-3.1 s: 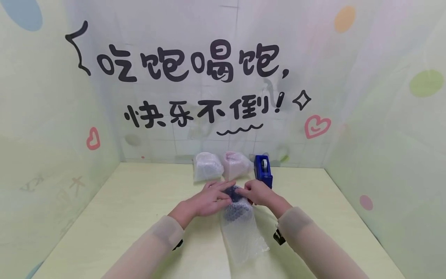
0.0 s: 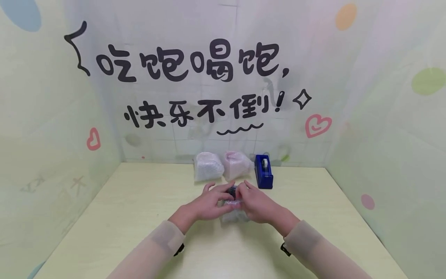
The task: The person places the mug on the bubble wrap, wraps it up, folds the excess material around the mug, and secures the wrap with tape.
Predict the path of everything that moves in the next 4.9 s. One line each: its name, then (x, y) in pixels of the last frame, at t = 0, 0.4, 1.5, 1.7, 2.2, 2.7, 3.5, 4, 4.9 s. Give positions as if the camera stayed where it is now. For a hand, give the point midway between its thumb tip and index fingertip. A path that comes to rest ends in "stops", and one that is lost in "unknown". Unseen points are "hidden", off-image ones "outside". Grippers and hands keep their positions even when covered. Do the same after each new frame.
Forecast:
bubble wrap sheet: (235, 211) (238, 209) (241, 218) (240, 219) (237, 218) (236, 220) (237, 217) (237, 212) (236, 211)

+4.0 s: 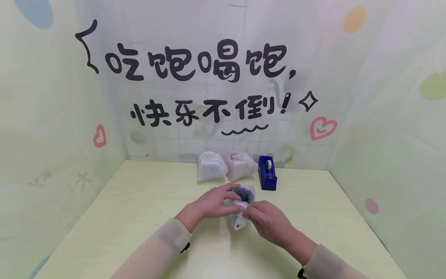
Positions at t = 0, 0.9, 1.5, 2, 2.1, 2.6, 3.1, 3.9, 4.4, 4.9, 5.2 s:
right hand: (239, 215) (241, 202) (238, 200) (238, 196) (238, 196) (237, 196) (239, 195) (269, 171) (263, 174) stops

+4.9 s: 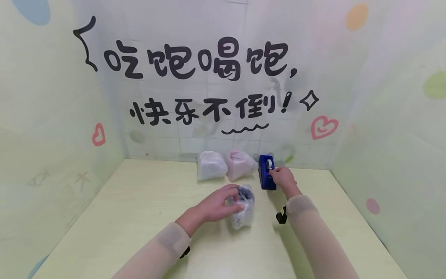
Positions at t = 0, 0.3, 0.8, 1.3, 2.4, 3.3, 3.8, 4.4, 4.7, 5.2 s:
strip of clear tape: hidden hidden (272, 172) (270, 179) hidden (270, 186) (266, 183) (247, 186) stops
right hand: (265, 174) (264, 171) (266, 177) (266, 184) unknown

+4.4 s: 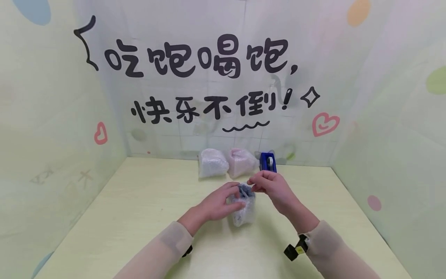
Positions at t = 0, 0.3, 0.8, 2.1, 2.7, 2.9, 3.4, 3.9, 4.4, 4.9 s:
right hand: (245, 180) (241, 176) (240, 173) (243, 188) (237, 192) (238, 188) (240, 181) (244, 185) (238, 183) (234, 184)

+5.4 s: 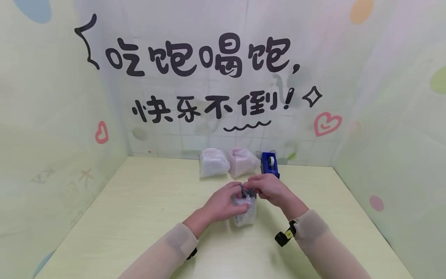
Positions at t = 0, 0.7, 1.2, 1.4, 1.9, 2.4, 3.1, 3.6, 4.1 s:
left hand: (238, 203) (238, 203) (238, 201) (240, 196) (241, 200) (244, 200) (243, 199) (233, 185) (227, 195)
right hand: (237, 183) (238, 172) (238, 173) (237, 176) (237, 186) (238, 188) (239, 185) (239, 211) (247, 202)

